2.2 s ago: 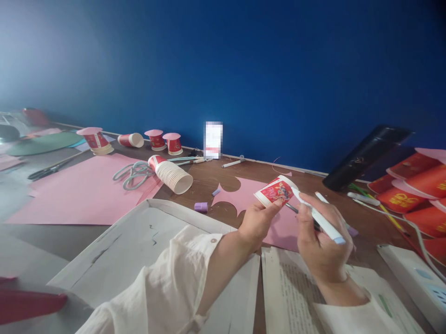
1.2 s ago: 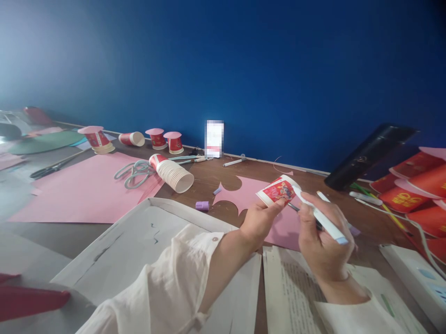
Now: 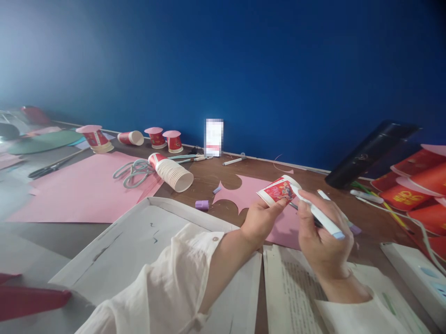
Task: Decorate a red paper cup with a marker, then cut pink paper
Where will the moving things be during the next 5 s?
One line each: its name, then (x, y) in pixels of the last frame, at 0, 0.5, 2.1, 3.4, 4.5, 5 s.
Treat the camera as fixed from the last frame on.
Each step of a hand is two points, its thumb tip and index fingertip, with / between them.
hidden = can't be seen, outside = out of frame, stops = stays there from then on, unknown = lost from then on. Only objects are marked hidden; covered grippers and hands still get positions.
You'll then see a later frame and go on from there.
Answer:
red patterned paper cup: (279, 192) (278, 191) (284, 190) (306, 189) (218, 168) (210, 172)
white marker with light blue end: (319, 214) (321, 215) (311, 203) (330, 206) (301, 201) (299, 201)
left hand: (291, 197)/(290, 196) (289, 196)/(289, 195) (287, 194)/(289, 193) (246, 169)/(242, 161) (227, 167)/(211, 146) (215, 171)/(199, 151)
right hand: (302, 204)/(300, 192) (304, 205)/(300, 193) (296, 197)/(300, 187) (299, 198)/(326, 184) (282, 203)/(296, 187) (283, 204)/(293, 188)

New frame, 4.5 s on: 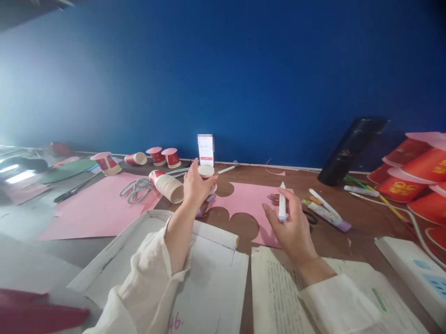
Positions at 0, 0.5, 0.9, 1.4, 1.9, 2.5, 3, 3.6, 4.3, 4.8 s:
white marker with light blue end: (282, 201) (281, 202) (281, 203) (280, 206) (286, 199) (277, 202) (276, 204) (280, 205) (303, 198) (329, 228)
small light blue marker cap: hidden hidden hidden hidden (246, 207) (248, 205) (249, 207) (254, 209) (289, 216) (338, 246)
left hand: (215, 177)/(200, 159) (207, 181)/(192, 164) (205, 176)/(198, 165) (211, 199)/(212, 197) (248, 207)/(247, 206) (250, 207)/(252, 206) (252, 208)/(255, 209) (254, 211)/(256, 213) (259, 210)/(259, 199) (241, 200)/(246, 198)
right hand: (265, 205)/(277, 189) (267, 206)/(276, 190) (269, 205)/(275, 191) (271, 205)/(272, 194) (274, 198)/(272, 206) (266, 202)/(263, 204) (263, 203)/(261, 202) (266, 204)/(264, 214) (296, 189)/(300, 210) (317, 205)/(331, 202)

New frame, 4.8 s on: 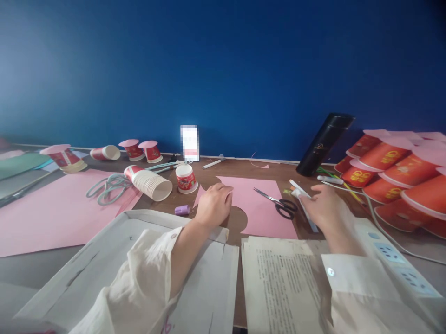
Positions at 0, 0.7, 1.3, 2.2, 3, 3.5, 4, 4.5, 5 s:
black-handled scissors: (280, 204) (286, 202) (299, 177) (291, 179) (305, 177) (296, 187) hidden (289, 187) (291, 191)
pink paper with circular cutouts: (249, 199) (249, 199) (253, 198) (251, 198) (256, 184) (227, 159) (217, 144) (252, 164) (248, 171)
left hand: (229, 193)/(234, 191) (224, 184)/(223, 182) (237, 190)/(230, 176) (236, 191)/(230, 183) (235, 175)/(231, 175) (212, 166)/(208, 162) (215, 150)/(212, 156) (242, 179)/(234, 172) (243, 180)/(239, 176)
right hand: (297, 194)/(308, 190) (283, 208)/(280, 203) (283, 193)/(281, 183) (278, 194)/(276, 183) (279, 186)/(283, 171) (280, 182)/(269, 180) (258, 214)/(243, 212) (269, 184)/(260, 186) (270, 184)/(266, 191)

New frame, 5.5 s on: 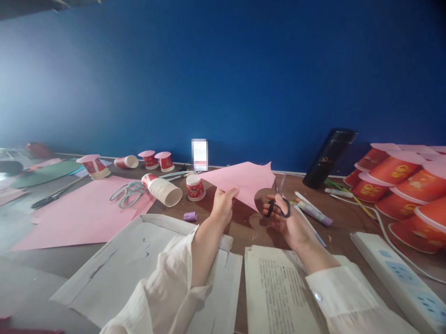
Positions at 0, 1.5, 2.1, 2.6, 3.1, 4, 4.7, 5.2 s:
right hand: (275, 194)/(268, 196) (268, 200)/(265, 199) (267, 201)/(264, 200) (264, 201)/(262, 201) (268, 200)/(267, 207) (268, 200)/(267, 208) stops

